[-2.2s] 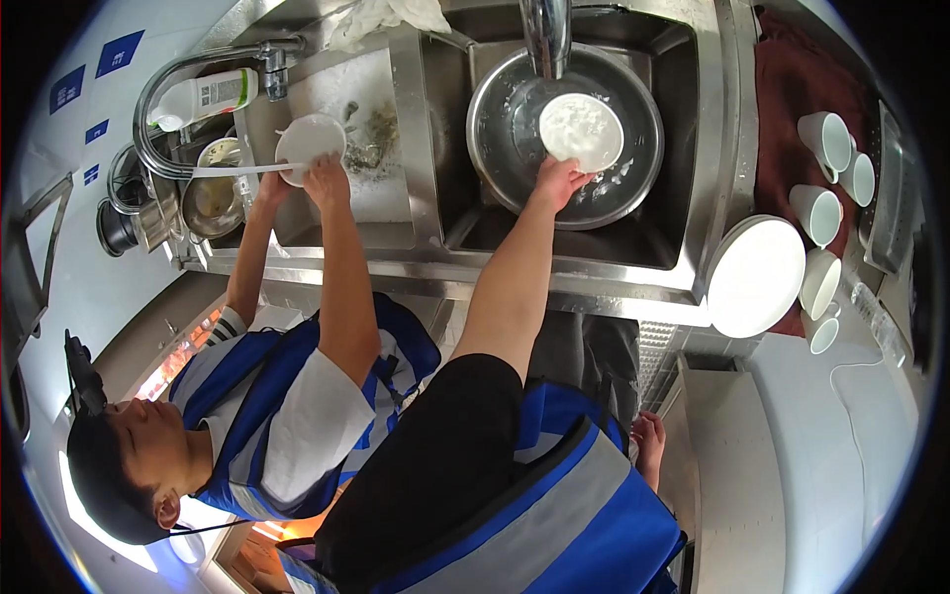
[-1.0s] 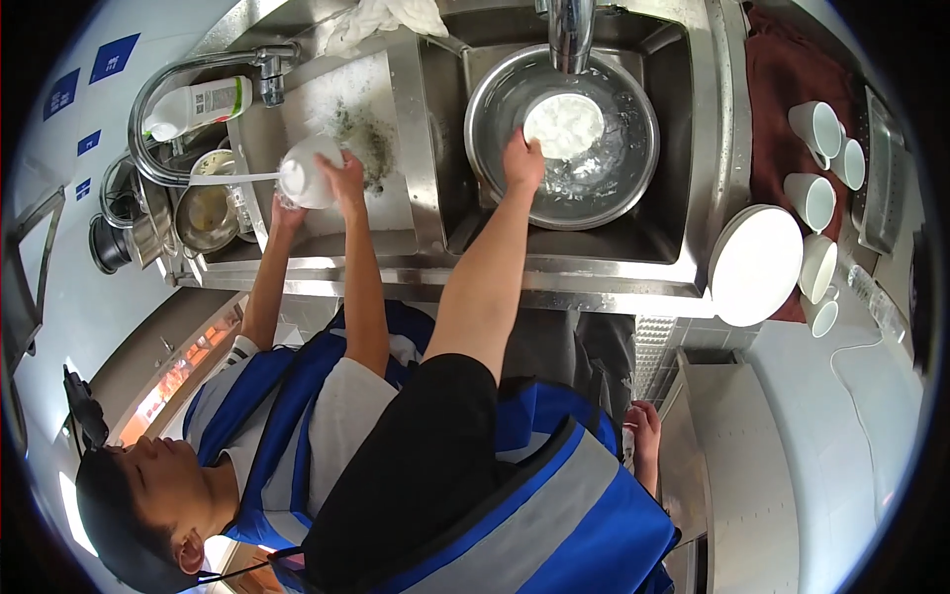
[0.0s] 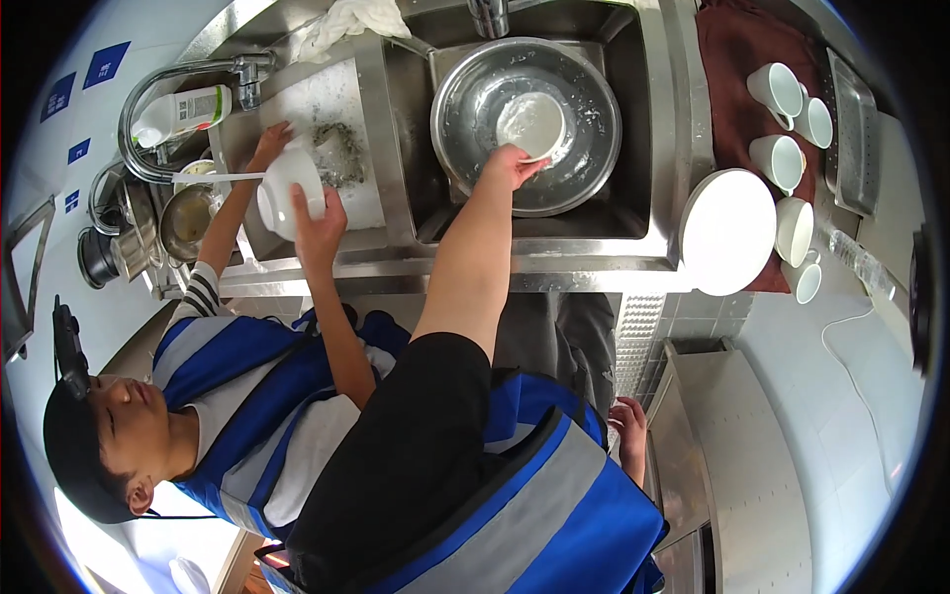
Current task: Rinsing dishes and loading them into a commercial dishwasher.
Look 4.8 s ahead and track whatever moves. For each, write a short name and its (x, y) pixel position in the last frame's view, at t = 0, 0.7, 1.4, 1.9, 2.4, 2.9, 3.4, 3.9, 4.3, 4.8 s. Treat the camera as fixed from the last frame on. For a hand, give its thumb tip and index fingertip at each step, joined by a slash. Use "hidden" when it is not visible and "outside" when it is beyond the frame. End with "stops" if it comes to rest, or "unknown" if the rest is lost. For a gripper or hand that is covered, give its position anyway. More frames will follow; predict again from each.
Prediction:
white ceramic bowl: (530, 126) (553, 103) (456, 157) (661, 85) (732, 26) (738, 39) stops
white ceramic bowl: (289, 193) (289, 193) (289, 193) (289, 193) (289, 193) (289, 193) (535, 123) (510, 144) (541, 119) (530, 133)
left hand: (526, 155)/(531, 147) (508, 132)/(495, 102) (417, 176)/(382, 170) (610, 122)/(601, 105) (688, 40)/(686, 36) (518, 101)/(513, 101) (542, 139)/(533, 136) (492, 156)/(487, 153) (540, 139)/(532, 131) (513, 153)/(507, 148)
right hand: (625, 406)/(620, 398) (650, 382)/(644, 375) (711, 364)/(704, 359) (703, 349)/(697, 344) (664, 369)/(657, 369) (755, 432)/(753, 410) (675, 409)/(669, 402) (690, 393)/(682, 388) (678, 401)/(670, 396) (679, 396)/(672, 388)

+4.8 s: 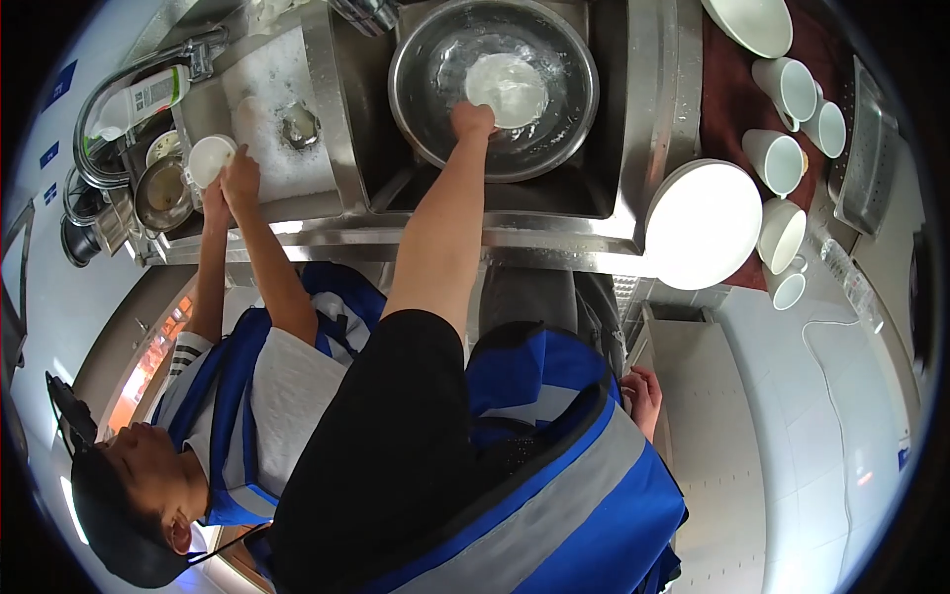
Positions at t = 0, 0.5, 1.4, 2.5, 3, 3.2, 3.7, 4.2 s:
white ceramic bowl: (506, 91) (469, 93) (591, 135) (765, 16) stops
stack of white plates: (704, 223) (704, 223) (704, 223) (704, 223) (694, 217) (694, 220) (708, 289) hidden
left hand: (486, 111)/(480, 105) (429, 114)/(413, 88) (524, 119)/(517, 105) outside (666, 150)/(645, 133) (667, 165)/(649, 146) (628, 241)/(603, 188) unknown
right hand: (639, 376)/(633, 367) (652, 358)/(647, 350) (691, 344)/(686, 336) (664, 327)/(659, 320) (703, 246)/(716, 247) (713, 245)/(716, 248) (735, 289)/(754, 259) unknown

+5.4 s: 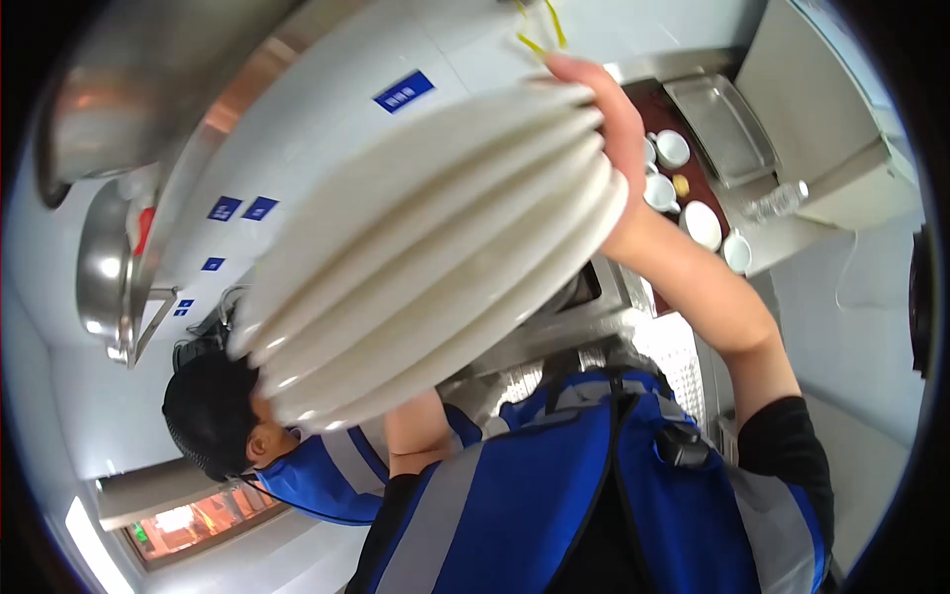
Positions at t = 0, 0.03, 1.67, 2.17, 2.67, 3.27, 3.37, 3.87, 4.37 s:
stack of white plates: (430, 255) (435, 249) (604, 86) (557, 150) (559, 146) (589, 151) (598, 150) (566, 165) (539, 148)
left hand: (323, 346)/(301, 283) (321, 341)/(302, 279) (391, 296)/(326, 200) (356, 260)/(285, 209) (364, 298)/(285, 235) (423, 259)/(337, 188) (423, 256)/(329, 188) (429, 238)/(338, 178) (386, 254)/(323, 215)
right hand: (529, 152)/(533, 64) (540, 150)/(544, 68) (773, 105)/(743, 81) (741, 119)/(747, 49) (795, 150)/(774, 43) (827, 165)/(802, 65) (824, 162)/(799, 68) (782, 112)/(757, 48) (746, 132)/(721, 57)

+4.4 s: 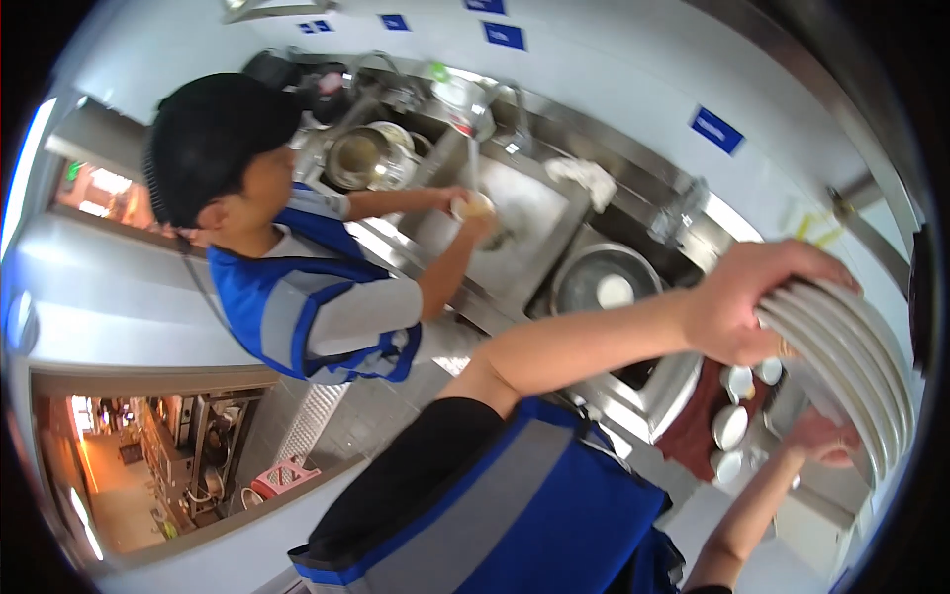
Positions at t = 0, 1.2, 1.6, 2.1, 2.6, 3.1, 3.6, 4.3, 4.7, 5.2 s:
stack of white plates: (843, 371) (840, 337) (827, 381) (839, 424) (840, 362) (662, 364) (555, 482) outside outside outside
left hand: (812, 341)/(837, 287) (775, 286)/(800, 240) (784, 311)/(821, 247) (795, 354)/(848, 297) (779, 333)/(810, 250) (639, 351)/(624, 331) (522, 498)/(513, 492) outside outside outside
right hand: (851, 450)/(876, 411) (857, 393)/(876, 375) unknown

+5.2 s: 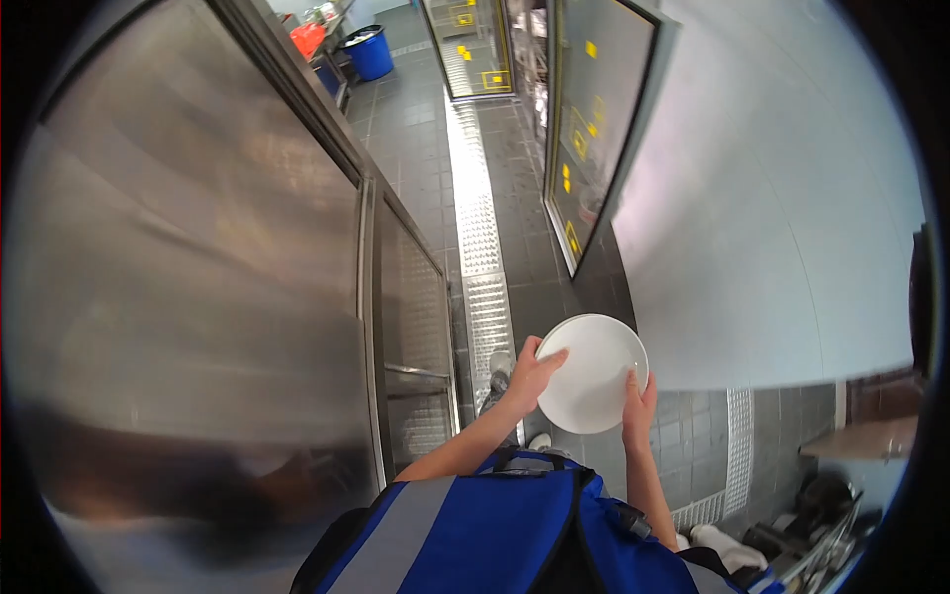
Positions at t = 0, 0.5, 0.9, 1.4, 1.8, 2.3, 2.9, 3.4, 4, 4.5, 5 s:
stack of white plates: (591, 373) (539, 183) (494, 110) (470, 64) (485, 55) (479, 31) (480, 12) (513, 15) (552, 33) (557, 41) (566, 42)
left hand: (567, 350)/(553, 349) (528, 190)/(520, 195) (480, 130)/(475, 136) (459, 86)/(456, 91) (480, 68)/(477, 66) (471, 43)/(470, 43) (472, 24)/(482, 27) (507, 24)/(516, 29) (552, 28)/(557, 34) (567, 38)/(570, 44) (575, 31)/(580, 32)
right hand: (633, 372)/(636, 365) (589, 214)/(597, 218) (532, 134)/(540, 137) (498, 85)/(509, 87) (517, 80)/(521, 87) (504, 54)/(510, 62) (487, 37)/(497, 44) (510, 30)/(515, 39) (546, 47)/(547, 54) (564, 56)/(562, 58) (566, 55)/(565, 52)

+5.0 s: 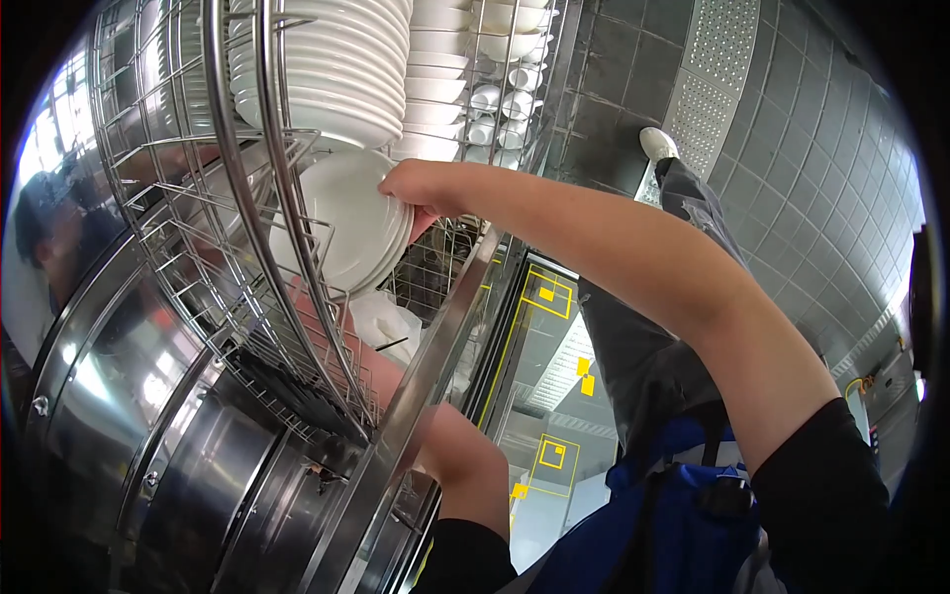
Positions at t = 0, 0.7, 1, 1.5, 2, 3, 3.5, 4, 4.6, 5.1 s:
stack of white plates: (341, 220) (318, 168) (320, 162) (321, 164) (321, 167) (319, 186) (317, 187) (317, 187) hidden hidden
left hand: (316, 287)/(308, 281) (271, 141)/(245, 156) (260, 104)/(238, 129) (232, 119)/(237, 122) (239, 166)/(217, 150) (282, 206)/(251, 189) (351, 263)/(321, 246) (635, 242)/(629, 229) unknown
right hand: (380, 194)/(379, 214) (388, 163)/(369, 177) (389, 151)/(367, 168) (409, 141)/(375, 175) (407, 131)/(384, 168) (402, 213)/(419, 195) (741, 280)/(743, 261) (879, 245)/(867, 229) (851, 104)/(845, 108) unknown

